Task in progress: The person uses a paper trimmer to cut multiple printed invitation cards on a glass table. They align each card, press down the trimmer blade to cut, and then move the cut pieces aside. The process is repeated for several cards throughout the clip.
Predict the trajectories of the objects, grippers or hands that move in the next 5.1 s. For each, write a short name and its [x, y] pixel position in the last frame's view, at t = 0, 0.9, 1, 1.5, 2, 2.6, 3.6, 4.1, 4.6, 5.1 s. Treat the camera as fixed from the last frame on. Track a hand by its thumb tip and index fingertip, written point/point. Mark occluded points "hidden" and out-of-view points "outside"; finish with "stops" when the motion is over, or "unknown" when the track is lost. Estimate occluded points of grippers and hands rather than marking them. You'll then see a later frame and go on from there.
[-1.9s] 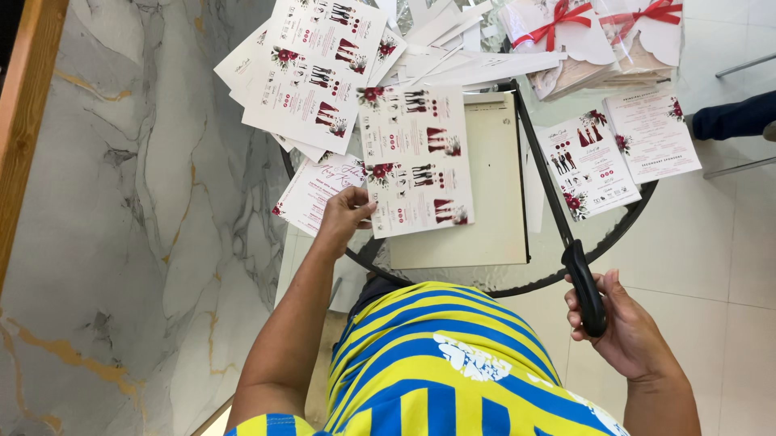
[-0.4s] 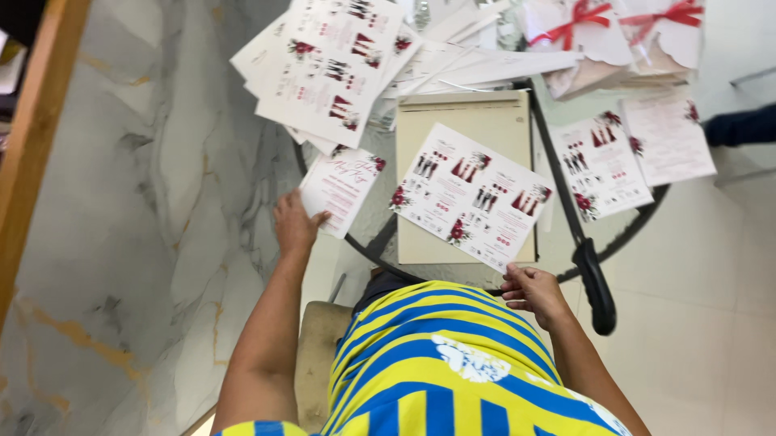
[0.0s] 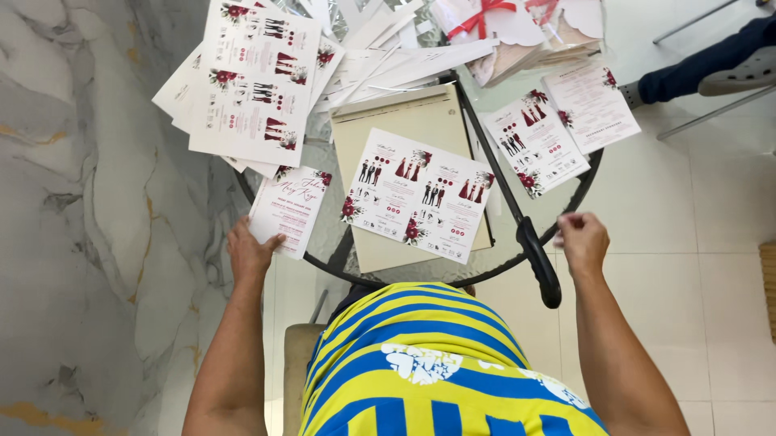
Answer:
printed attire-guide invitation sheet: [418, 195] [417, 197] [408, 197] [398, 172] [427, 155] [387, 163] [409, 192] [412, 195] stops
single attire-guide card with red flowers: [536, 143] [539, 140] [544, 132] [476, 130] [375, 127] [369, 133] [377, 129] [384, 134] stops
left hand: [284, 236]/[246, 217] [359, 206]/[336, 168] [350, 207]/[334, 182] [331, 175]/[324, 158] [334, 162]/[339, 142] [325, 153]/[315, 139] [306, 133]/[286, 106] [313, 129]/[300, 108] [309, 130]/[300, 110] [303, 129]/[301, 112]
right hand: [558, 218]/[561, 218] [535, 180]/[536, 170] [548, 172]/[547, 167] [534, 113]/[511, 106] [361, 182]/[363, 167] [422, 96]/[468, 64] [457, 112]/[446, 119] [442, 118]/[439, 118] [443, 113]/[446, 115] [444, 112]/[451, 119]

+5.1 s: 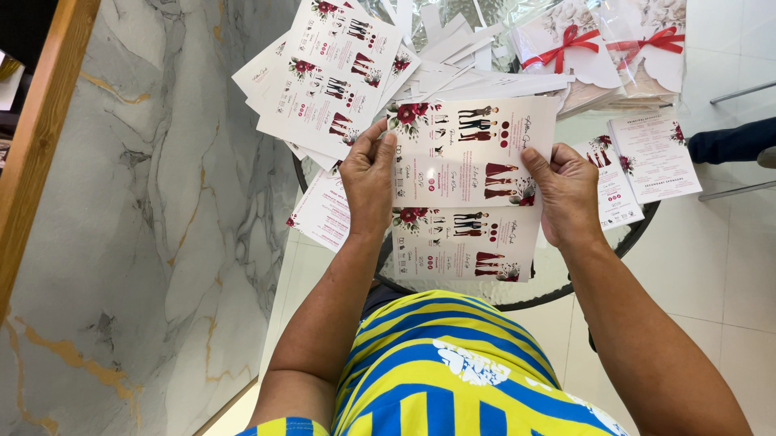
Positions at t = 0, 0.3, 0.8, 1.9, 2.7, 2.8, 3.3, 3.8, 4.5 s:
single attire-guide card with red flowers: [467, 153] [466, 154] [468, 155] [468, 155] [473, 175] [473, 176] [467, 173] stops
left hand: [386, 136]/[384, 120] [387, 138]/[386, 121] [394, 155]/[396, 140] [407, 162]/[400, 140] [431, 177]/[426, 160] [431, 177]/[426, 160] [428, 180]/[424, 167] [430, 178]/[424, 156] [455, 224]/[444, 185]
right hand: [524, 143]/[527, 151] [523, 145]/[526, 153] [525, 145]/[528, 152] [527, 149]/[531, 152] [476, 243]/[487, 213] [479, 240]/[490, 211] [477, 240]/[483, 208] stops

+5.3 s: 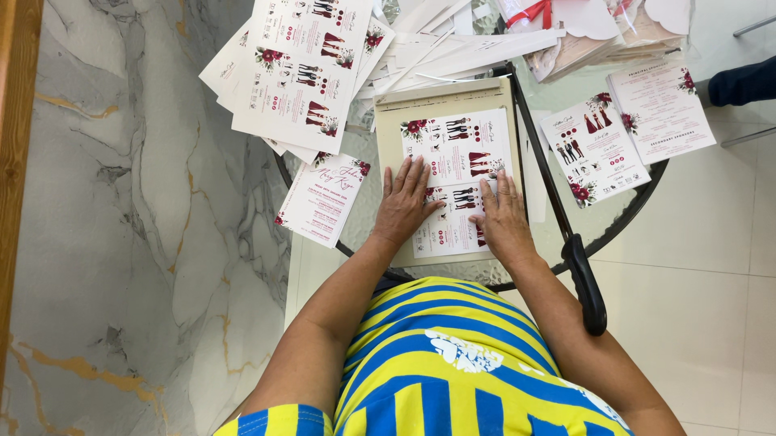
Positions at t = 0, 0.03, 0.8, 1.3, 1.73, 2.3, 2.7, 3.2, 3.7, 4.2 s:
black trimmer blade arm with handle: [559, 212] [559, 212] [561, 215] [563, 214] [573, 206] [578, 199] [580, 199] [577, 206] stops
printed attire-guide invitation sheet: [457, 189] [457, 189] [462, 187] [466, 185] [466, 183] [474, 179] [478, 173] stops
single attire-guide card with red flowers: [453, 148] [454, 148] [457, 145] [460, 145] [460, 143] [468, 138] [473, 132] stops
left hand: [446, 203]/[430, 165] [446, 203]/[430, 165] [444, 199]/[440, 166] [448, 197]/[442, 164] [448, 196]/[442, 164] [456, 192]/[450, 158] [460, 185]/[455, 151] [460, 184]/[455, 151] [461, 183]/[456, 150] [477, 213]/[475, 171]
right hand: [471, 218]/[482, 181] [471, 218]/[482, 181] [633, 257]/[575, 270] [614, 269]/[560, 274] [614, 262]/[573, 269] [623, 255]/[585, 264] [622, 256]/[583, 264] [612, 264]/[578, 271] [600, 271]/[568, 275] [601, 270]/[569, 275]

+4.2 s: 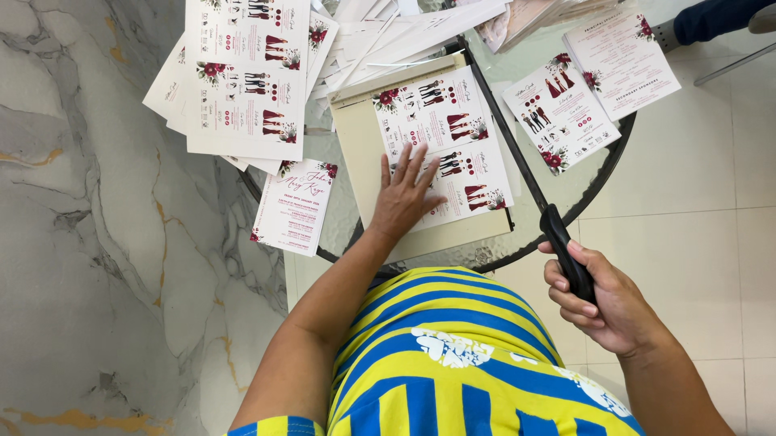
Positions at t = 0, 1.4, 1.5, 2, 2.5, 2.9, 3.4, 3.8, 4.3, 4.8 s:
black trimmer blade arm with handle: [533, 185] [525, 192] [522, 192] [511, 187] [505, 184] [500, 185] [496, 183] [497, 185] [489, 186] [489, 186]
printed attire-guide invitation sheet: [444, 156] [445, 156] [445, 156] [444, 154] [442, 154] [434, 161] [426, 179] [417, 182] [411, 184] [425, 194]
single attire-guide card with red flowers: [430, 114] [432, 114] [432, 114] [432, 113] [432, 112] [424, 118] [412, 138] [403, 140] [387, 144] [381, 159]
left hand: [448, 199]/[439, 157] [450, 202]/[442, 166] [449, 203]/[442, 166] [448, 202]/[442, 167] [449, 203]/[441, 167] [444, 209]/[434, 173] [391, 165]/[369, 126] [381, 167]/[358, 127] [364, 173]/[338, 138] [336, 172]/[329, 154]
right hand: [572, 243]/[542, 251] [552, 246]/[532, 257] [548, 246]/[530, 260] [532, 250]/[518, 263] [524, 251]/[513, 263] [517, 253]/[508, 265] [517, 251]/[508, 266] [517, 251]/[509, 266] [526, 238]/[543, 236] [455, 215]/[448, 208]

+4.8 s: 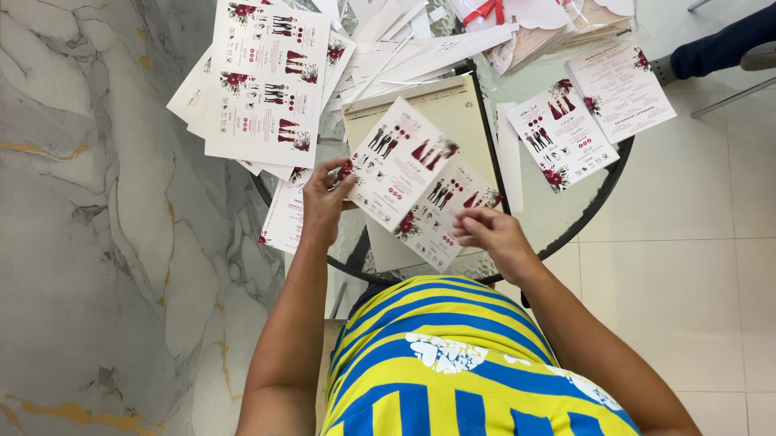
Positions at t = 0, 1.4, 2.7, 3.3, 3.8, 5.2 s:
black trimmer blade arm with handle: [498, 184] [498, 184] [498, 184] [498, 184] [505, 194] [521, 201]
printed attire-guide invitation sheet: [436, 200] [400, 188] [407, 172] [419, 170] [420, 170] [492, 153]
single attire-guide card with red flowers: [398, 163] [561, 128] [541, 145] [583, 130] stops
left hand: [352, 175]/[346, 158] [340, 221]/[335, 212] [396, 212]/[387, 185] [406, 202]/[396, 174] [399, 207]/[395, 171] [471, 184]/[471, 147]
right hand: [465, 221]/[458, 215] [611, 130]/[607, 104] [540, 185]/[566, 163] [542, 209]/[562, 233] [527, 263]/[518, 277] [547, 253]/[526, 267]

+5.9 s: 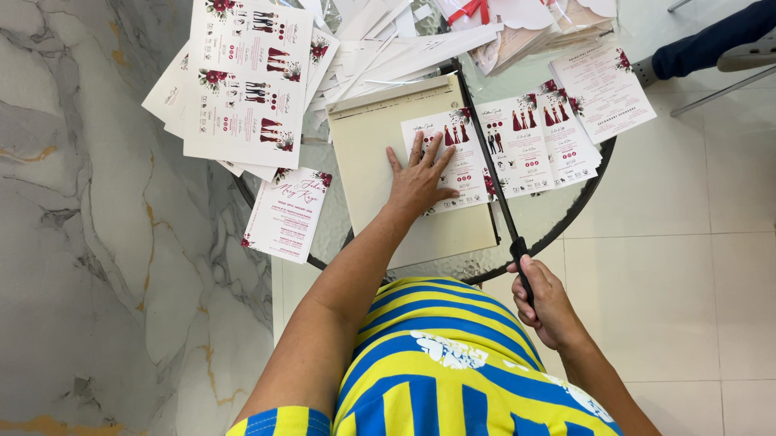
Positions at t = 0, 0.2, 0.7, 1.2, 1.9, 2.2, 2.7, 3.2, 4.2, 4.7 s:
black trimmer blade arm with handle: [503, 206] [504, 206] [505, 204] [499, 203] [487, 197] [488, 198] [488, 198] [488, 198] [494, 204] [506, 201]
printed attire-guide invitation sheet: [477, 155] [477, 154] [477, 153] [475, 153] [436, 164] [384, 163] [369, 163] stops
single attire-guide card with red flowers: hidden hidden hidden hidden [512, 151] [512, 151] [511, 151] [494, 179] [444, 175] [445, 172]
left hand: [458, 194]/[454, 147] [460, 196]/[453, 147] [461, 196]/[454, 146] [460, 197]/[453, 147] [448, 201]/[445, 151] [391, 200]/[396, 152] [366, 197]/[376, 160] [480, 169]/[510, 142] [447, 202]/[444, 159] [454, 196]/[448, 155]
right hand: [528, 257]/[509, 270] [529, 256]/[510, 269] [528, 255]/[509, 269] [517, 259]/[502, 271] [503, 261]/[492, 273] [550, 212]/[556, 217] [526, 184]/[558, 183] [519, 180]/[523, 176] [514, 261]/[509, 281] [534, 253]/[515, 266]

